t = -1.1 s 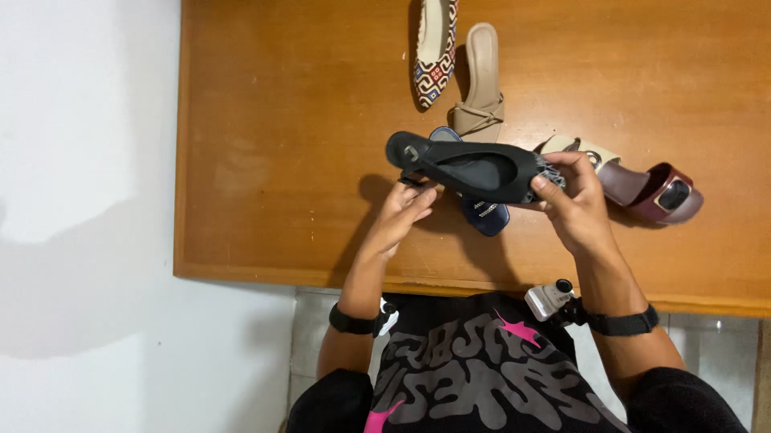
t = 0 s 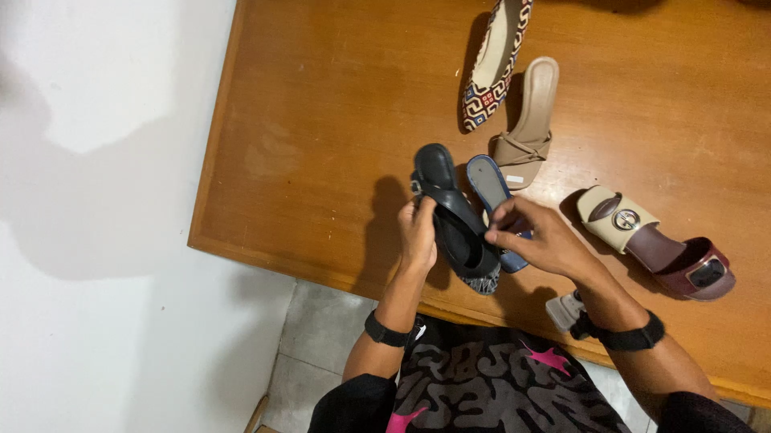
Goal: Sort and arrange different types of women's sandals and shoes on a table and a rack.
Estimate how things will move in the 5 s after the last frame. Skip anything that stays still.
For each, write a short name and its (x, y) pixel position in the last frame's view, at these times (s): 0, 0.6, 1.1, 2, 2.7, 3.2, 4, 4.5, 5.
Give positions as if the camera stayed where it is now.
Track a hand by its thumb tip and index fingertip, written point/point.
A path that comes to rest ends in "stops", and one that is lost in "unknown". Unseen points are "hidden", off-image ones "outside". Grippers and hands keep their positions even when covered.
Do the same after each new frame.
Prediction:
black slingback shoe: (458, 223) (444, 198) (430, 188) (396, 202) (404, 189) (411, 183) (406, 176) (401, 182) (401, 182)
geometric patterned flat shoe: (495, 60) (495, 60) (495, 60) (495, 60) (503, 39) (501, 61) (569, 219) (554, 219) (554, 219)
maroon buckle slide sandal: (675, 260) (675, 260) (675, 260) (675, 260) (675, 260) (675, 260) (675, 260) (675, 260) (629, 208)
left hand: (433, 194)/(441, 195) (450, 180)/(450, 176) (435, 168)/(436, 167) (399, 179)/(395, 184) (401, 171)/(390, 168) (410, 178)/(390, 168) (418, 202)/(401, 183) (460, 206)/(451, 186) (490, 224)/(486, 188)
right hand: (491, 238)/(497, 223) (476, 187)/(475, 173) (473, 157)/(467, 170) (476, 107)/(482, 102) outside outside (569, 141)/(547, 121) (601, 181)/(594, 161) (637, 241)/(678, 187)

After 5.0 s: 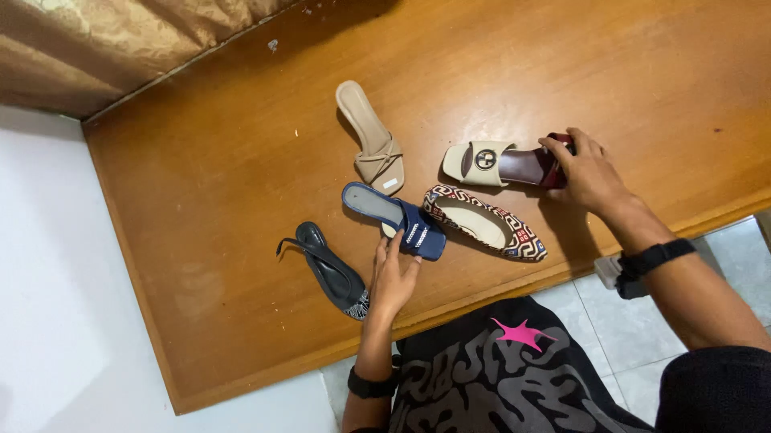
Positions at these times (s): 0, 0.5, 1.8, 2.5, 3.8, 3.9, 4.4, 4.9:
cream sandal with round emblem: (484, 162) (490, 148) (424, 283) (268, 413) outside outside outside outside
maroon buckle slide sandal: (538, 166) (546, 167) (503, 361) outside outside outside outside hidden
left hand: (418, 259)/(398, 230) (416, 256)/(395, 229) (422, 342)/(370, 272) outside/(267, 369) outside outside outside outside
right hand: (549, 199)/(545, 139) (553, 188)/(558, 143) (536, 303)/(529, 234) outside/(448, 357) outside outside outside outside

